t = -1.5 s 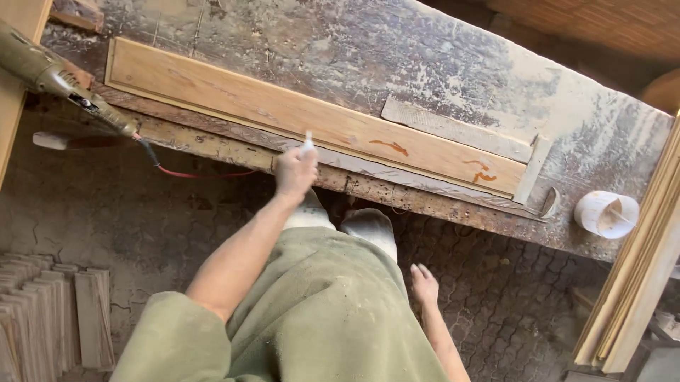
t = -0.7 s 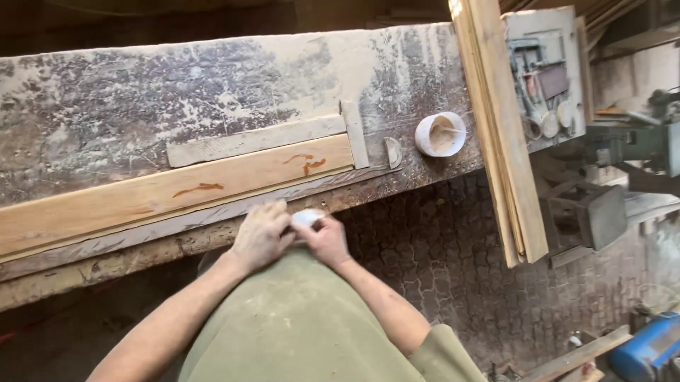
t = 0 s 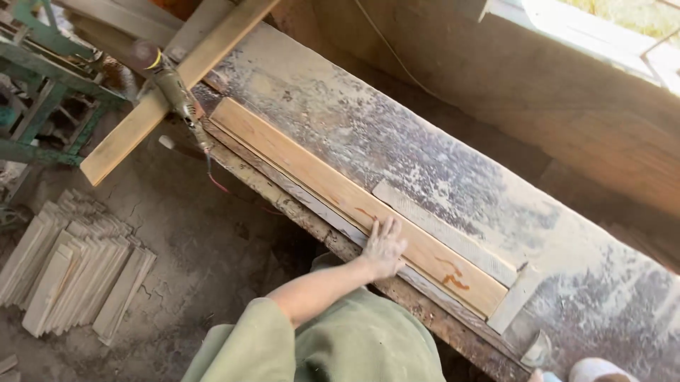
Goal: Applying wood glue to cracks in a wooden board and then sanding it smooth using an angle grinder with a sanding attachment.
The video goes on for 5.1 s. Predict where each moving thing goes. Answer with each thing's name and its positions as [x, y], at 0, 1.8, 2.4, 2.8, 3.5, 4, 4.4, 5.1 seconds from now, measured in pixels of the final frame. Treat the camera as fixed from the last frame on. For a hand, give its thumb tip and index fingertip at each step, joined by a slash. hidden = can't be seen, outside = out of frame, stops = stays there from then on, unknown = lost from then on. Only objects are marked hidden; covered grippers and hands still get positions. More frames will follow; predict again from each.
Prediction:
small white glue bottle: [549, 378] [536, 358] stops
right hand: [544, 343]/[561, 359] outside outside outside [465, 327]/[475, 317] [465, 325]/[475, 316] [470, 329]/[478, 325] outside/[275, 364]

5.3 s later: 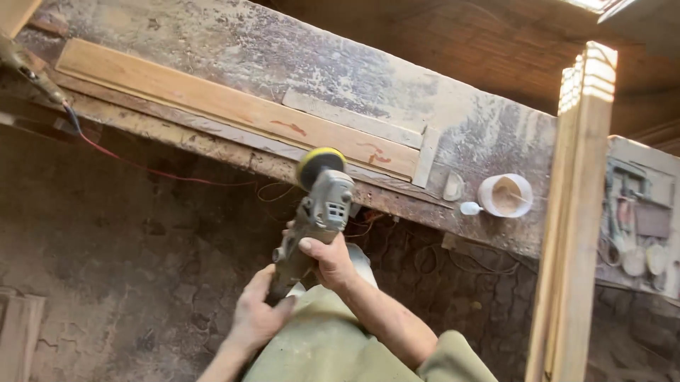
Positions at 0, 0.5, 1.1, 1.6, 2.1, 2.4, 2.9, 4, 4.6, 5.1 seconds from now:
angle grinder with yellow sanding pad and yellow cord: [310, 228] [301, 169] [369, 176] [285, 162] [352, 182] [371, 178] [391, 174] [363, 164] [384, 185] [329, 171]
left hand: [290, 302]/[281, 270] [283, 222]/[282, 220] [344, 207]/[332, 214] [273, 207]/[273, 223] [334, 214]/[322, 223] [348, 214]/[334, 220] [370, 201]/[349, 210] [347, 198]/[335, 214] [365, 214]/[349, 224] [320, 207]/[300, 220]
right hand: [305, 246]/[297, 223] [289, 171]/[293, 167] [356, 171]/[358, 172] [276, 158]/[288, 157] [341, 178]/[350, 179] [359, 169]/[364, 170] [381, 169]/[382, 170] [352, 162]/[359, 164] [367, 177]/[377, 180] [314, 174]/[328, 169]

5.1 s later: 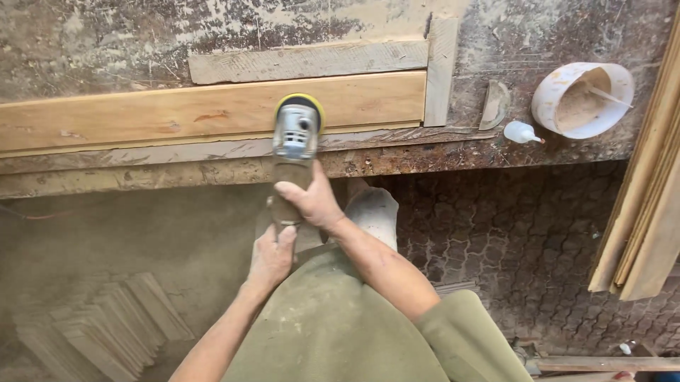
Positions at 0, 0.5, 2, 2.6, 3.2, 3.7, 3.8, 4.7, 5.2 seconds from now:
angle grinder with yellow sanding pad and yellow cord: [293, 164] [349, 159] [359, 155] [205, 152] outside [4, 218] [8, 218] [43, 193] [124, 186]
left hand: [299, 227]/[288, 231] [329, 216]/[318, 212] [335, 208]/[320, 208] [203, 209]/[217, 218] outside/[45, 241] outside outside [68, 255]/[83, 255] [129, 249]/[146, 249]
right hand: [274, 191]/[292, 161] [336, 167]/[341, 154] [352, 151]/[352, 147] [191, 164]/[198, 155] outside outside/[5, 204] outside/[11, 202] outside/[23, 189] [87, 204]/[114, 182]

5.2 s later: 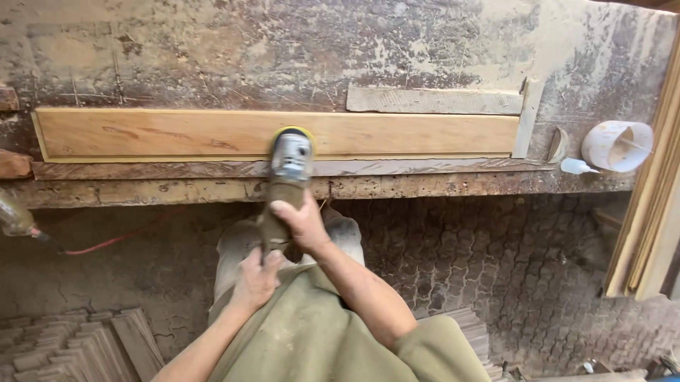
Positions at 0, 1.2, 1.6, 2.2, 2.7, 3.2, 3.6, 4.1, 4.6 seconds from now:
angle grinder with yellow sanding pad and yellow cord: [285, 193] [345, 180] [368, 178] [408, 180] [227, 195] [225, 202] [350, 193] [270, 194] [67, 212]
left hand: [279, 254]/[277, 258] [341, 237]/[334, 254] [362, 234]/[352, 244] [393, 224]/[372, 230] [226, 251]/[223, 265] [229, 259]/[228, 279] [340, 244]/[321, 249] [262, 248]/[255, 258] [94, 271]/[117, 290]
right hand: [274, 206]/[282, 189] [327, 194]/[336, 181] [353, 191]/[359, 177] [409, 181]/[402, 174] [201, 212]/[217, 187] [197, 220]/[221, 204] [336, 197]/[341, 185] [264, 201]/[271, 187] [49, 237]/[71, 213]

